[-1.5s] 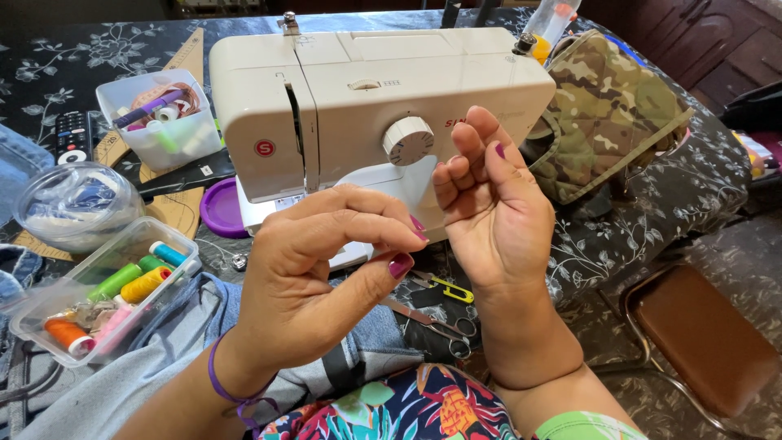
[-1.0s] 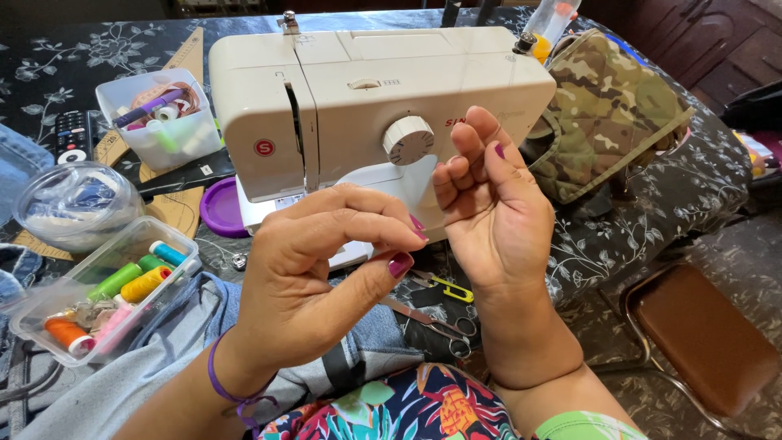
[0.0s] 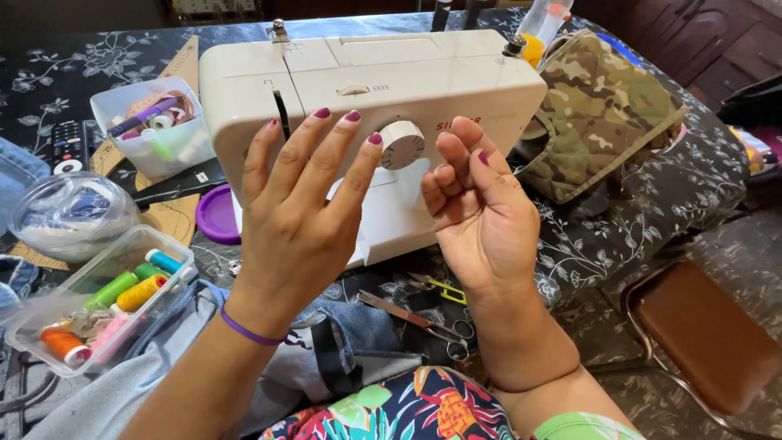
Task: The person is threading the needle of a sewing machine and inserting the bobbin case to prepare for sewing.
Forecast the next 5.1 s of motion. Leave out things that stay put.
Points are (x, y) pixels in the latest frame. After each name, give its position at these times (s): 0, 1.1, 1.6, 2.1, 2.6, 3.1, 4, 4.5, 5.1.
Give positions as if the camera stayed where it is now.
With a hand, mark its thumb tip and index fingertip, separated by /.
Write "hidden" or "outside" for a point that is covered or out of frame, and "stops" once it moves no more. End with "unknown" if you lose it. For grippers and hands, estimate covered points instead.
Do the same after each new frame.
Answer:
small bobbin with black thread: (513, 46) (513, 46) (513, 46) (509, 40) (507, 39) (468, 70) (275, 221) (198, 175) hidden
left hand: (351, 168)/(377, 142) (349, 167)/(370, 147) (349, 168)/(364, 150) (349, 169)/(365, 154) (352, 175)/(364, 159) (400, 231)/(415, 214) (284, 221)/(332, 230) (249, 169)/(259, 174) (190, 187)/(196, 190)
right hand: (477, 153)/(461, 126) (489, 159)/(487, 133) (602, 30)/(621, 3) (510, 42)/(503, 45) (514, 29)/(502, 32) (421, 203)/(403, 170) (418, 320)/(372, 303) (418, 209)/(386, 198) (313, 224)/(287, 215)

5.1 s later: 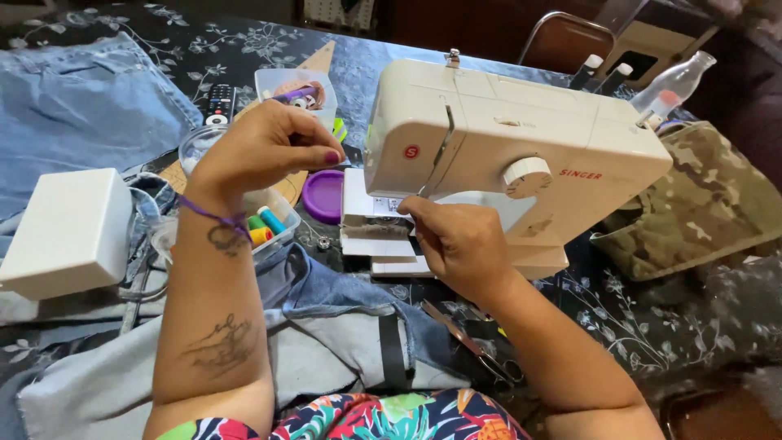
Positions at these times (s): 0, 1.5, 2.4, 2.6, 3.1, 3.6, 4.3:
black thread spool: (613, 81) (613, 81) (590, 150) (529, 194) (520, 187) (525, 283) (507, 224)
left hand: (339, 160)/(340, 164) (329, 72)/(331, 90) (497, 210)/(504, 174) (515, 222)/(523, 201) (505, 205)/(505, 213) (507, 276)/(491, 277) (491, 250)/(457, 255)
right hand: (423, 222)/(405, 207) (690, 56)/(685, 63) (624, 147)/(598, 124) (562, 192)/(540, 166) (537, 266)/(530, 204) (554, 244)/(548, 254) (527, 290)/(542, 326)

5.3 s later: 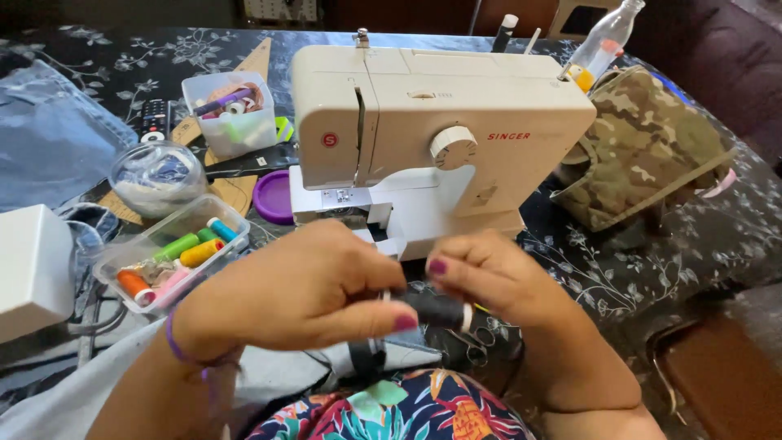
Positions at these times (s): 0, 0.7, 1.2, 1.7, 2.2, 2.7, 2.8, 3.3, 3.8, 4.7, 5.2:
black thread spool: (428, 308) (307, 314) (188, 176) (244, 90) hidden hidden hidden hidden hidden hidden hidden
small bobbin with black thread: hidden hidden hidden hidden (241, 209) (315, 264) (325, 265) (366, 235) (349, 249) (348, 253) hidden
metal bobbin case: (281, 245) (281, 245) (281, 245) (281, 245) (281, 245) hidden hidden hidden hidden (340, 253) (344, 259)
left hand: (412, 309)/(361, 307) (302, 342)/(265, 355) (184, 196)/(176, 198) (245, 97)/(228, 95) (241, 171)/(259, 183) (310, 231)/(335, 236) (321, 236)/(344, 238) (285, 241)/(285, 227) (281, 236)/(282, 232) (343, 263)/(343, 237) (348, 270)/(347, 245)
right hand: (437, 257)/(450, 293) (335, 334)/(361, 362) (305, 357)/(321, 368) (306, 342)/(321, 347) (326, 294)/(327, 290) (320, 281)/(316, 251) (327, 276)/(324, 252) (371, 236)/(358, 236) (357, 247)/(339, 250) (353, 246)/(347, 249) (353, 250)/(357, 260)

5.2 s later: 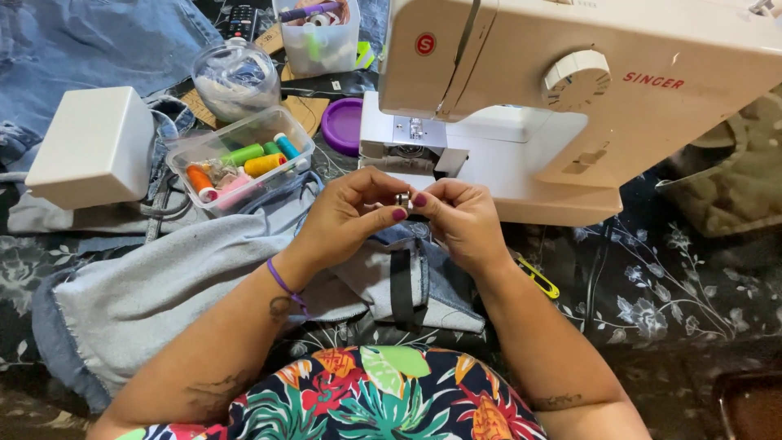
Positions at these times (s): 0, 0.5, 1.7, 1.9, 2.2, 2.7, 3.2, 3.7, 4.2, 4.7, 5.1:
metal bobbin case: (403, 200) (405, 213) (399, 201) (397, 198) (393, 198) (387, 197) (387, 196) (387, 194) (399, 201) (407, 193) (408, 190)
left hand: (406, 211)/(410, 183) (408, 226)/(414, 190) (405, 214)/(406, 165) (404, 210)/(405, 178) (404, 210)/(401, 185) (400, 209)/(394, 185) (399, 192)/(399, 204) (399, 202)/(393, 186) (405, 205)/(397, 189) (406, 202)/(397, 196) (411, 202)/(400, 198)
right hand: (415, 192)/(417, 204) (428, 181)/(420, 191) (415, 214)/(410, 234) (402, 230)/(400, 246) (383, 260)/(378, 268) (403, 266)/(403, 278) (414, 270)/(411, 272) (470, 197)/(472, 181) (413, 198)/(408, 192) (418, 190)/(422, 193) (417, 187)/(421, 192)

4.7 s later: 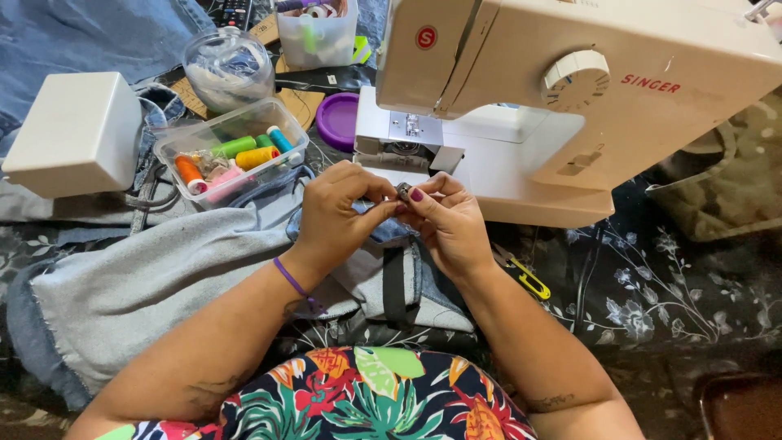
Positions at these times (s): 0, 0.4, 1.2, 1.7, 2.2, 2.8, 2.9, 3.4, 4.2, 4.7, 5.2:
metal bobbin case: (404, 192) (406, 189) (403, 190) (403, 186) (403, 158) (408, 154) (408, 154) (410, 152) hidden hidden hidden
left hand: (404, 201)/(395, 194) (408, 201)/(398, 196) (409, 204)/(391, 195) (406, 196)/(405, 201) (398, 169)/(391, 183) (405, 162)/(398, 175) (404, 161)/(398, 173) (403, 159)/(397, 168) stops
right hand: (415, 189)/(419, 192) (415, 186)/(418, 191) (416, 183)/(422, 189) (414, 181)/(420, 182) (426, 181)/(440, 155) (420, 189)/(439, 155) (419, 188)/(437, 155) (429, 189)/(446, 167) (427, 191)/(447, 171) stops

